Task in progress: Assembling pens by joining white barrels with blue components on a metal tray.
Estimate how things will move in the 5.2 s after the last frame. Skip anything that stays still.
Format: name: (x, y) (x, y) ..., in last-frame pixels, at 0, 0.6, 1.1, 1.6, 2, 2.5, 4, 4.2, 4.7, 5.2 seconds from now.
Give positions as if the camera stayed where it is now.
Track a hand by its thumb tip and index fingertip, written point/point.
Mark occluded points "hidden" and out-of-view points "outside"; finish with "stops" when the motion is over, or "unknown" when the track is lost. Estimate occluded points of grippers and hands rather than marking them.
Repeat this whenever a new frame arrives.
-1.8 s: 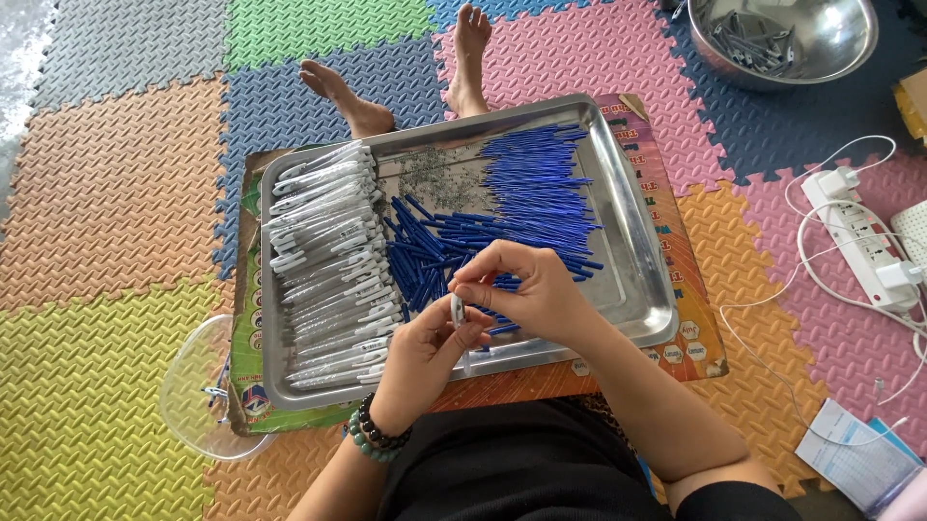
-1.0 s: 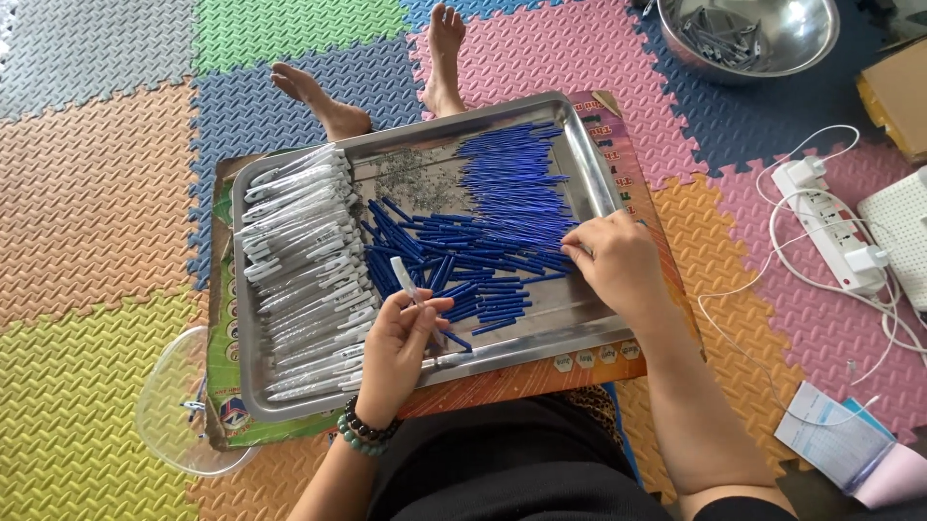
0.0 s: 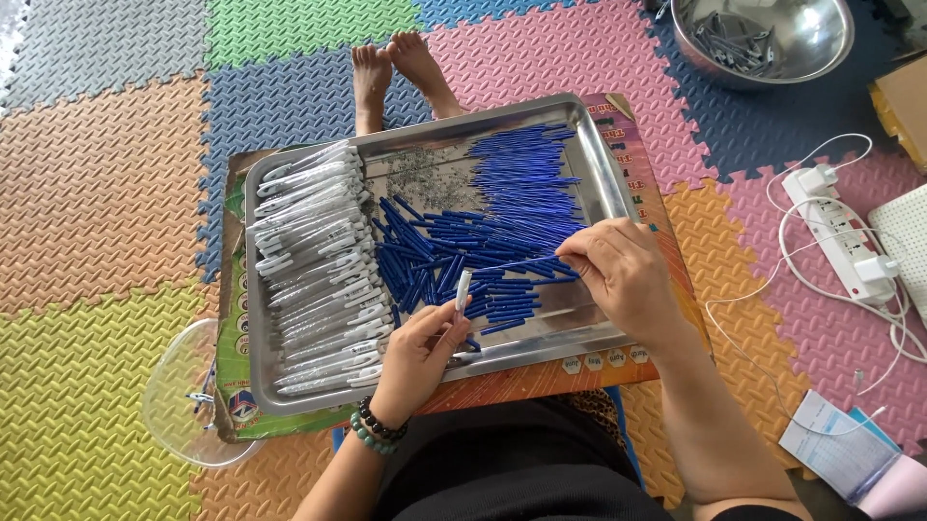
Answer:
white pen barrel: (459, 304) (473, 310) (451, 303) (456, 301) (465, 309) (466, 311) (461, 291) (460, 291) (462, 295) (282, 310)
thin blue ink refill: (516, 263) (509, 250) (453, 313) hidden hidden hidden hidden hidden hidden hidden
blue pen plunger tube: hidden hidden hidden (512, 268) (492, 272) (479, 266) (468, 255) (467, 257) (469, 265) hidden
left hand: (465, 326)/(467, 295) (471, 332)/(476, 300) (459, 325)/(460, 290) (464, 326)/(465, 290) (466, 330)/(467, 298) (467, 332)/(468, 298) (460, 327)/(462, 294) (460, 325)/(462, 295) (462, 326)/(464, 297) (313, 328)/(316, 320)
right hand: (562, 251)/(561, 252) (534, 206)/(531, 213) (550, 263)/(548, 258) (532, 269)/(530, 264) (514, 265)/(511, 265) (481, 252)/(481, 239) (471, 246)/(468, 242) (468, 253)/(464, 250) (468, 262)/(468, 261) (484, 210)/(480, 200)

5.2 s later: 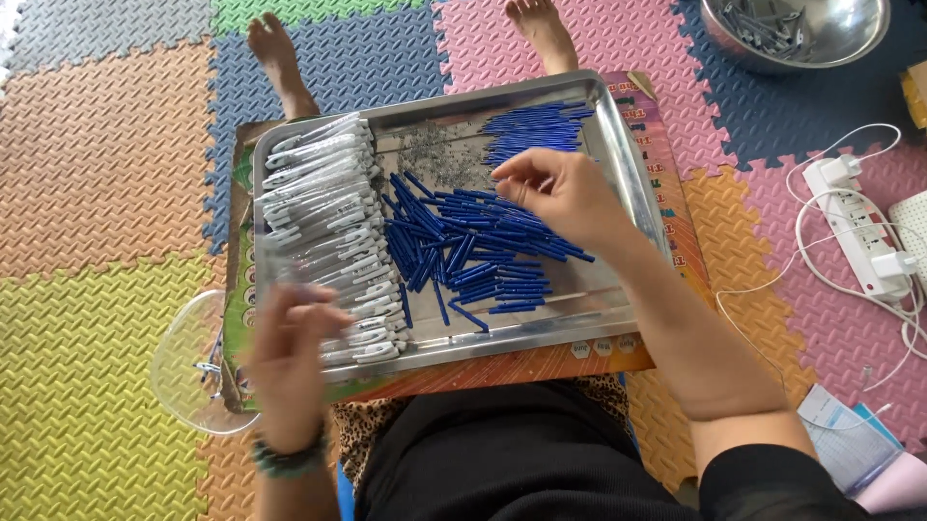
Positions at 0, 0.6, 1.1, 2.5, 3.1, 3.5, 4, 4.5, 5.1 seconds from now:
white pen barrel: (290, 287) (199, 340) hidden hidden hidden hidden hidden hidden hidden
thin blue ink refill: hidden hidden hidden hidden hidden hidden (538, 218) (533, 234) (531, 239)
left hand: (321, 306)/(324, 298) (195, 339)/(148, 338) (320, 294)/(323, 277) (464, 315)/(462, 284) (474, 314)/(473, 284) (454, 296)/(452, 266) (462, 303)/(461, 269) (467, 306)/(467, 271) (471, 307)/(473, 273)
right hand: (498, 192)/(493, 182) (484, 182)/(492, 182) (475, 185)/(467, 182) (470, 255)/(473, 243) (480, 262)/(477, 257) (587, 229)/(588, 226) (588, 208)/(590, 203) (584, 219)/(584, 217) (576, 219)/(573, 214)

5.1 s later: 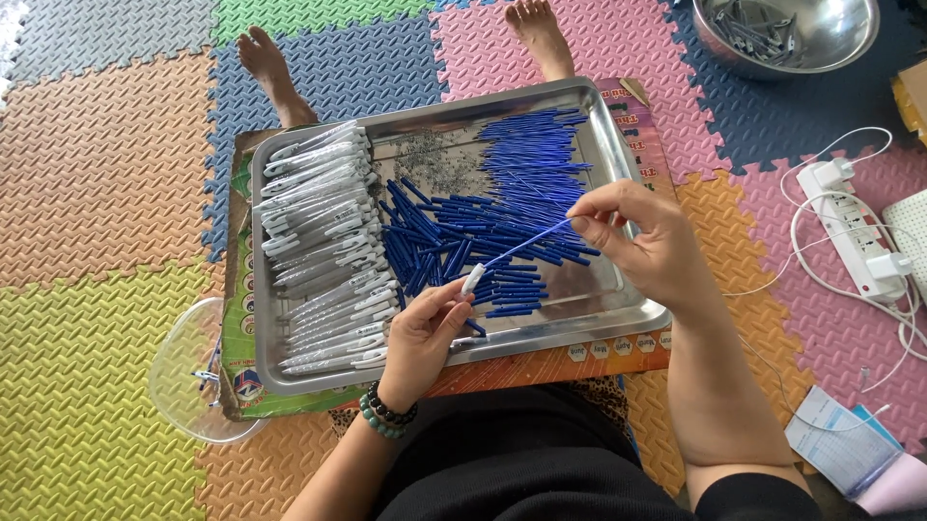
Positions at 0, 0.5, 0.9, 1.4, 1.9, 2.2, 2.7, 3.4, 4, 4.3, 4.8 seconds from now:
white pen barrel: (468, 289) (457, 291) (448, 281) (462, 287) (462, 286) (462, 284) (458, 277) (359, 273) (143, 344) hidden hidden
blue pen plunger tube: hidden hidden hidden (499, 257) (483, 246) (475, 247) (469, 247) hidden hidden hidden hidden
left hand: (469, 310)/(470, 276) (462, 310)/(462, 275) (451, 305)/(448, 266) (458, 308)/(461, 272) (458, 309)/(462, 272) (458, 308)/(460, 272) (455, 307)/(457, 278) (374, 313)/(375, 292) (172, 357)/(127, 357) (267, 307)/(269, 298) (351, 318)/(358, 309)
right hand: (570, 221)/(566, 216) (549, 230)/(548, 223) (582, 249)/(587, 243) (521, 249)/(521, 251) (489, 228)/(487, 225) (482, 237)/(476, 236) (474, 240)/(467, 240) (496, 187)/(494, 177) (476, 185)/(482, 190) (462, 175)/(471, 174) (501, 195)/(494, 195)

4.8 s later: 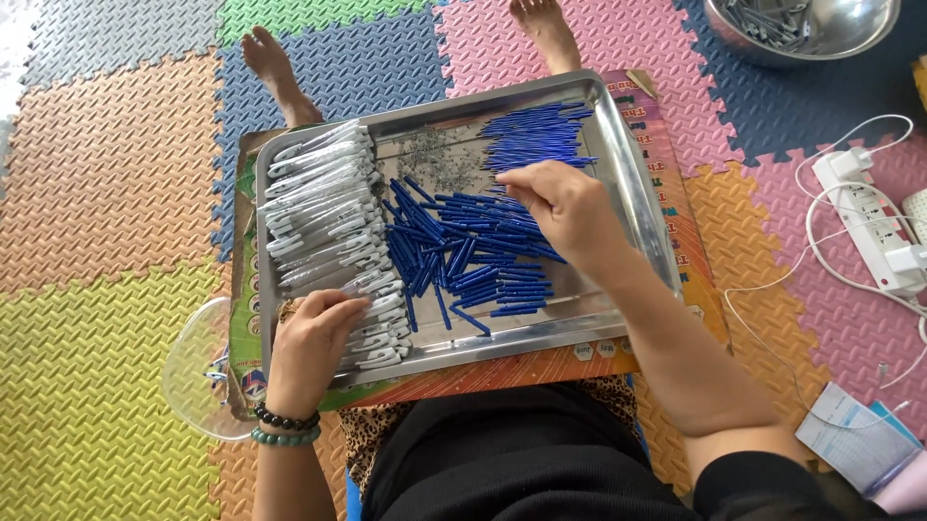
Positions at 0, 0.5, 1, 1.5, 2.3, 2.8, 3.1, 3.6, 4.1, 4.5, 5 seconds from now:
white pen barrel: hidden (437, 290) (472, 284) (469, 286) (461, 280) (481, 285) (470, 280) (463, 278) (468, 282) (463, 282) (458, 279)
thin blue ink refill: hidden hidden hidden hidden (499, 228) (517, 236) hidden hidden hidden hidden hidden
blue pen plunger tube: hidden hidden hidden hidden hidden hidden hidden hidden (487, 243) (472, 240) (466, 248)
left hand: (360, 315)/(366, 307) (434, 298)/(442, 276) (469, 292)/(476, 272) (466, 290)/(473, 271) (455, 288)/(464, 265) (474, 293)/(482, 268) (465, 290)/(473, 265) (457, 287)/(465, 263) (463, 292)/(470, 267) (459, 291)/(466, 267) (453, 289)/(461, 265)
right hand: (507, 191)/(500, 191) (492, 227)/(497, 221) (479, 258)/(483, 248) (559, 209)/(560, 204) (534, 201)/(524, 207) (528, 218)/(547, 165) (504, 229)/(496, 224) (509, 233)/(505, 230) (505, 225)/(494, 229) (469, 218)/(464, 212) (464, 237)/(461, 239)

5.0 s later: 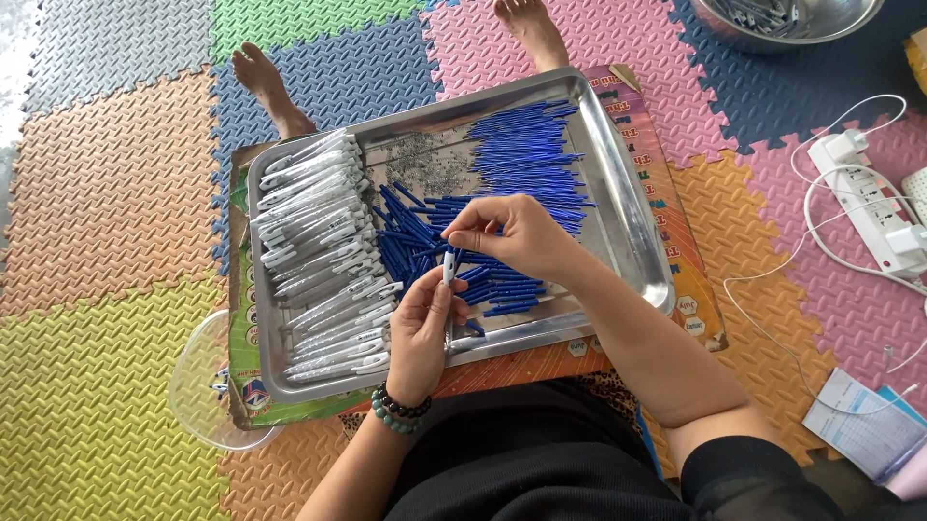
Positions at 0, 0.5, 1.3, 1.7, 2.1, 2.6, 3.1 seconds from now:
white pen barrel: (448, 279) (448, 279) (440, 284) (177, 303) (192, 347) hidden hidden
blue pen plunger tube: (450, 247) (451, 251) (437, 250) (152, 271) hidden hidden hidden
white pen barrel: hidden hidden hidden hidden hidden (348, 327) (357, 292)
left hand: (443, 289)/(451, 265) (441, 289)/(450, 266) (434, 289)/(444, 267) (209, 328)/(179, 296) (193, 359)/(159, 352) (357, 348)/(356, 326) (355, 302)/(355, 290)
right hand: (448, 237)/(445, 239) (446, 248)/(446, 249) (452, 235)/(449, 232) (473, 183)/(477, 181) (471, 179)/(473, 178) (471, 202)/(450, 193) (471, 204)/(461, 194)

